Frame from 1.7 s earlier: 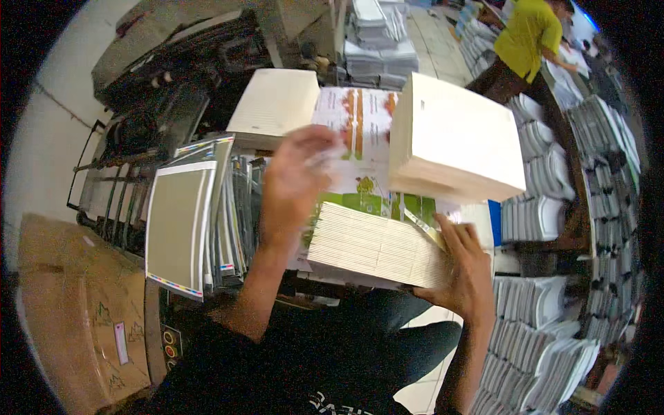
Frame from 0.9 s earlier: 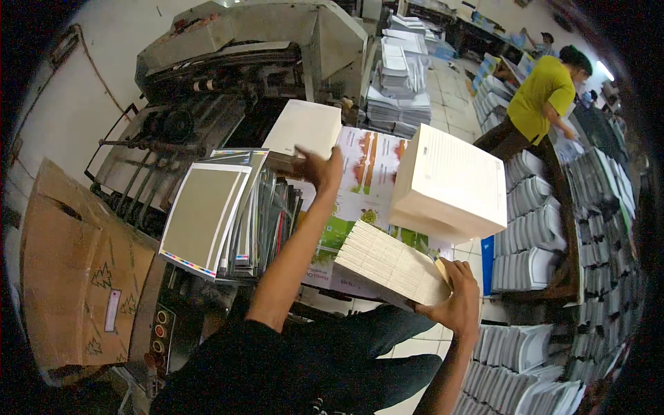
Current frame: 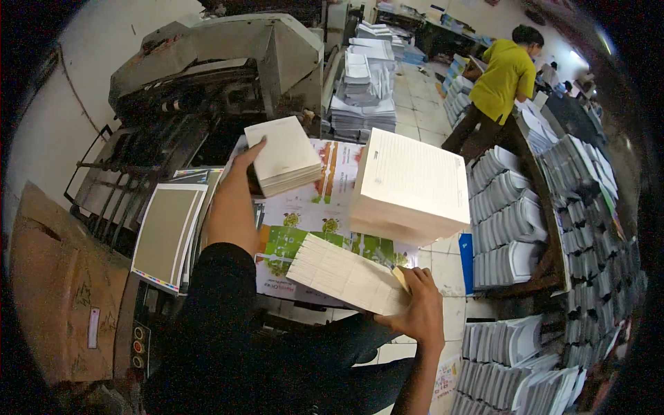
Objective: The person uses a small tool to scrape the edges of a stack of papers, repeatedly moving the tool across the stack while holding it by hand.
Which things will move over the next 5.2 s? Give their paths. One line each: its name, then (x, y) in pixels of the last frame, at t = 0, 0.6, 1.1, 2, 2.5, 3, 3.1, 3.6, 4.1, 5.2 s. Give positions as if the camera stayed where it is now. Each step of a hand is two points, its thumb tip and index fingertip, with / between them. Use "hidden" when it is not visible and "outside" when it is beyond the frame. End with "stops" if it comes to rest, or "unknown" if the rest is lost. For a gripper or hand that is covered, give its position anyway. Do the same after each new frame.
thick cream stack of sewn paper sections: (349, 276) (345, 274) (357, 278) (357, 288) (346, 276) (336, 283) stops
smaller cream paper stack: (283, 156) (293, 146) (289, 164) (254, 146) stops
yellow utility knife: (400, 278) (402, 276) (413, 283) (429, 297) (407, 271) (396, 265) stops
stack of covers with olive, white-bordered top: (174, 233) (174, 233) (174, 233) (174, 233) (174, 233) (180, 237) (188, 230) (218, 231) (216, 261) (114, 225)
left hand: (263, 131)/(262, 136) (281, 133)/(276, 140) (294, 157)/(294, 164) (154, 177)/(120, 155) (173, 248)/(140, 234) (146, 253)/(160, 250) (146, 256)/(165, 247) (191, 269)/(213, 263) (179, 278)/(201, 272) (87, 257)/(98, 243)
right hand: (381, 316)/(398, 270) (379, 313)/(396, 267) (384, 321)/(407, 271) (396, 310)/(404, 298) (385, 281)/(404, 285) (310, 233)/(311, 223) (260, 227)/(274, 211) (260, 227)/(257, 227) (252, 302)/(276, 250) (207, 171)/(230, 161)

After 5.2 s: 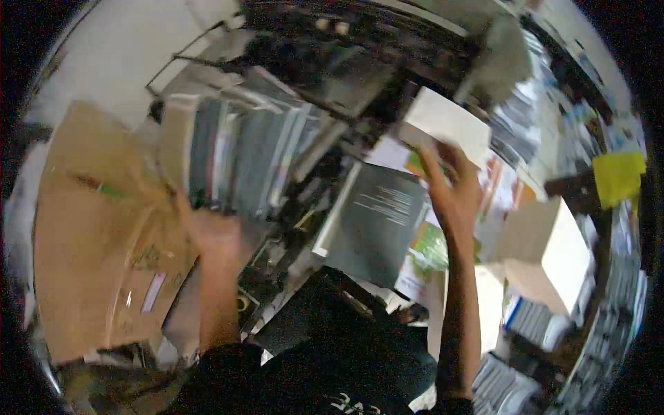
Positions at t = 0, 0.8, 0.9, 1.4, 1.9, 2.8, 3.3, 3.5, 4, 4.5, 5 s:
thick cream stack of sewn paper sections: (477, 309) (477, 309) (477, 309) (477, 309) (477, 309) (477, 309) (477, 309) (477, 309) (473, 312) (475, 320) (503, 322)
yellow utility knife: (499, 300) (499, 300) (499, 300) (499, 300) (499, 300) (499, 300) (499, 300) (497, 296) (496, 334) (476, 349) (503, 338)
stack of dark gray covers with white text: (373, 223) (376, 218) (376, 217) (390, 227) (392, 28) (235, 35) (254, 38) (272, 42) stops
left hand: (179, 188)/(197, 166) (345, 240)/(354, 235) (350, 243)/(355, 236) (374, 290)/(378, 261) (258, 43)/(294, 32) (204, 43)/(200, 41) unknown
right hand: (421, 148)/(437, 143) (375, 247)/(393, 242) (372, 248)/(382, 241) (388, 270)/(405, 262) (356, 313)/(464, 199) (436, 323)/(452, 298) (509, 329)/(513, 321) (496, 307)/(507, 299) (491, 337)/(490, 336) (474, 334)/(468, 332) (473, 340)/(506, 324)

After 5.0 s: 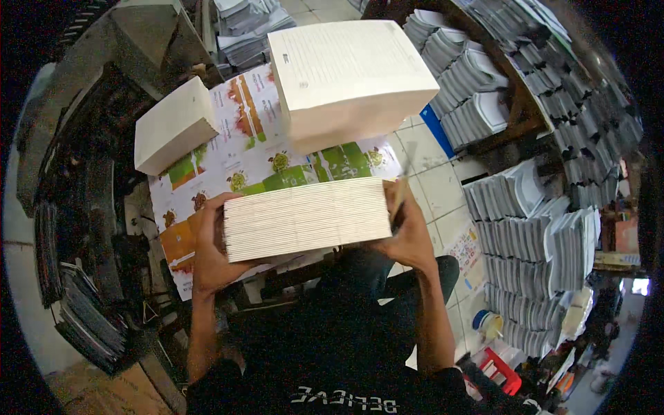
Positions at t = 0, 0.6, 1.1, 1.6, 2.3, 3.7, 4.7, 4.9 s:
yellow utility knife: (398, 197) (450, 238) (392, 258) (390, 254) (384, 251) (386, 238) (382, 236) (381, 231)
left hand: (274, 259)/(231, 188) (314, 243)/(303, 180) (326, 238)/(304, 181) (324, 240)/(305, 181) (324, 236)/(303, 178) stops
right hand: (358, 239)/(377, 186) (440, 236)/(430, 226) (399, 278)/(381, 239) (399, 272)/(380, 238) (392, 270)/(385, 237) (402, 264)/(378, 235) (396, 255)/(378, 230) (400, 259)/(377, 226)

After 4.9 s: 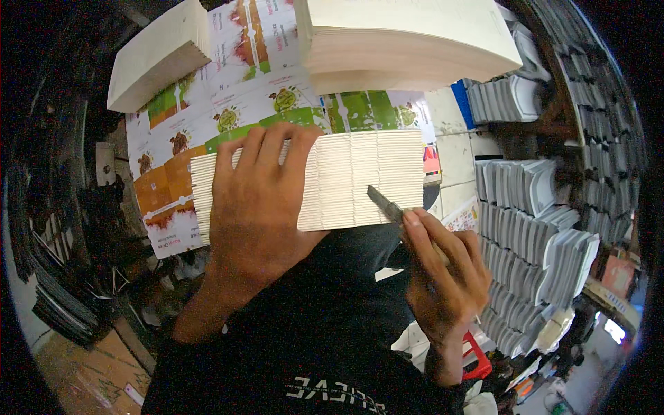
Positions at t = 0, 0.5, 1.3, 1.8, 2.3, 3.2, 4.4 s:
thick cream stack of sewn paper sections: (309, 184) (308, 197) (308, 197) (308, 198) (309, 195) (306, 195) (309, 187)
yellow utility knife: (408, 223) (411, 227) (417, 205) (411, 212) (405, 199) (406, 198) (388, 255)
left hand: (328, 205)/(313, 133) (328, 215)/(314, 147) (329, 215)/(313, 147) (329, 215)/(314, 148) (325, 214)/(312, 146) (336, 220)/(351, 135) (289, 218)/(267, 128)
right hand: (418, 255)/(404, 214) (420, 255)/(407, 217) (419, 231)/(414, 200) (424, 245)/(408, 202) (415, 235)/(403, 189) (415, 225)/(405, 194) (396, 261)/(387, 234)

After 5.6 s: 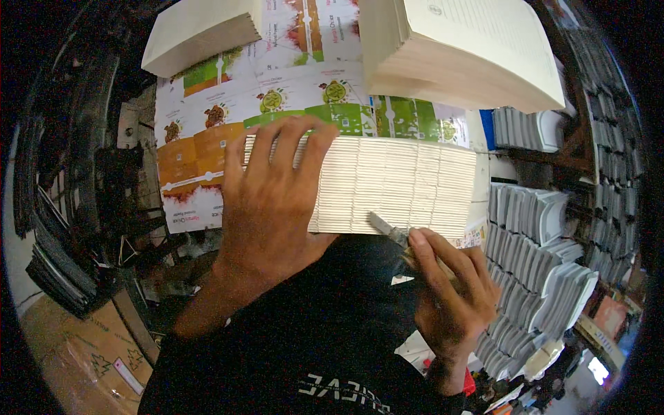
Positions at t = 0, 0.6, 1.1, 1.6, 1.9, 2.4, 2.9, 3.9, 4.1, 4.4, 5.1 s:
yellow utility knife: (411, 245) (403, 236) (412, 236) (405, 218) (412, 228) (412, 227) (418, 216) (417, 209) (415, 209) (411, 208) (371, 252)
left hand: (331, 201)/(329, 127) (328, 206)/(329, 128) (329, 203)/(327, 130) (326, 210)/(327, 141) (325, 207)/(327, 138) (324, 206)/(327, 138) (327, 209)/(327, 140) (325, 213)/(330, 144) (323, 210)/(328, 143) (324, 213)/(328, 143) (307, 209)/(288, 118)
right hand: (422, 269)/(415, 231) (406, 254)/(400, 226) (415, 253)/(413, 224) (411, 240)/(408, 206) (417, 249)/(416, 221) (416, 249)/(412, 217) (422, 237)/(424, 204) (421, 230)/(426, 195) (418, 232)/(419, 197) (417, 229)/(412, 196) (387, 282)/(372, 241)

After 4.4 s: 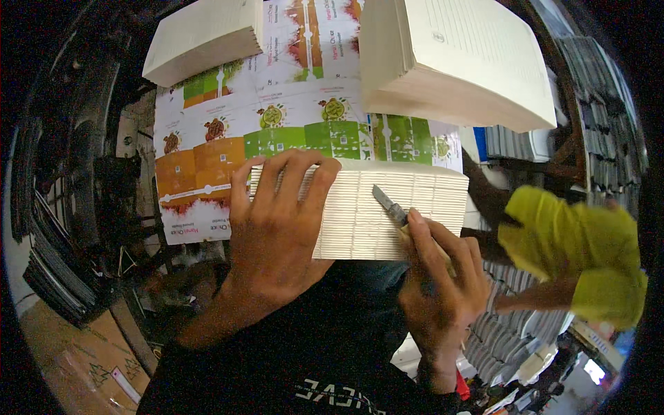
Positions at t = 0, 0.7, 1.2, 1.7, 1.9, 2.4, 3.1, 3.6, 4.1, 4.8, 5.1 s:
thick cream stack of sewn paper sections: (359, 213) (360, 200) (360, 197) (359, 200) (361, 199) (359, 205) (360, 203) stops
yellow utility knife: (409, 226) (371, 268) (370, 262) (359, 251) (377, 247) (355, 247) (367, 247) (354, 232) (372, 231) stops
left hand: (324, 229)/(331, 164) (307, 225)/(293, 139) (313, 222)/(299, 139) (315, 221)/(297, 142) (315, 221)/(300, 143) (314, 222)/(296, 146) (317, 228)/(298, 147) (316, 226)/(296, 152) (315, 231)/(299, 145) stops
right hand: (413, 246)/(410, 216) (385, 295)/(372, 259) (376, 292)/(364, 256) (368, 282)/(354, 247) (382, 263)/(373, 242) (368, 279)/(354, 239) (374, 297)/(367, 239) (373, 259)/(354, 228) (384, 254)/(372, 227) (383, 254)/(370, 226) (382, 260)/(365, 222)

